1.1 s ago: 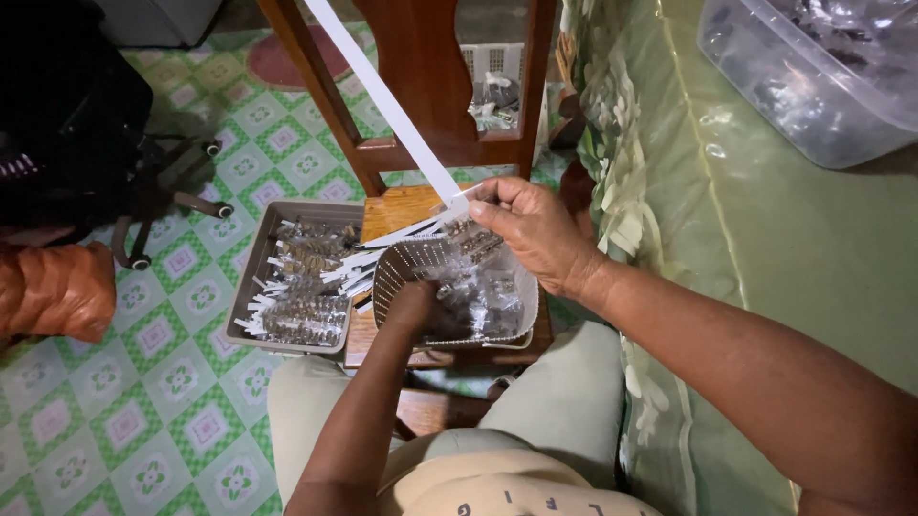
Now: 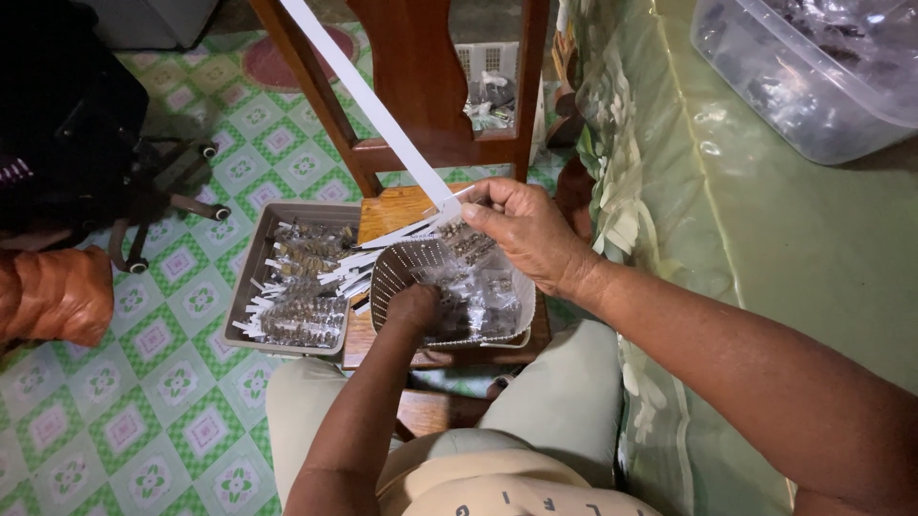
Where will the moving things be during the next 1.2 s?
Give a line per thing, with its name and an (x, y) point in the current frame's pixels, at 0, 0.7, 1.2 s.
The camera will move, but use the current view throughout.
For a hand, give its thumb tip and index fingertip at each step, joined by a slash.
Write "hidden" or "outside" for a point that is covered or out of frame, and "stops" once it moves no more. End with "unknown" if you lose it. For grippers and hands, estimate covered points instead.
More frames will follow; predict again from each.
long white strip with small packets attached: (384, 122) (390, 120) (401, 112)
small clear packet with dark contents: hidden (427, 275) (404, 264)
left hand: (438, 307)/(432, 311) (441, 291)/(441, 289) (435, 274)/(429, 273)
right hand: (456, 207)/(448, 194) (458, 207)/(448, 193) (470, 196)/(462, 168)

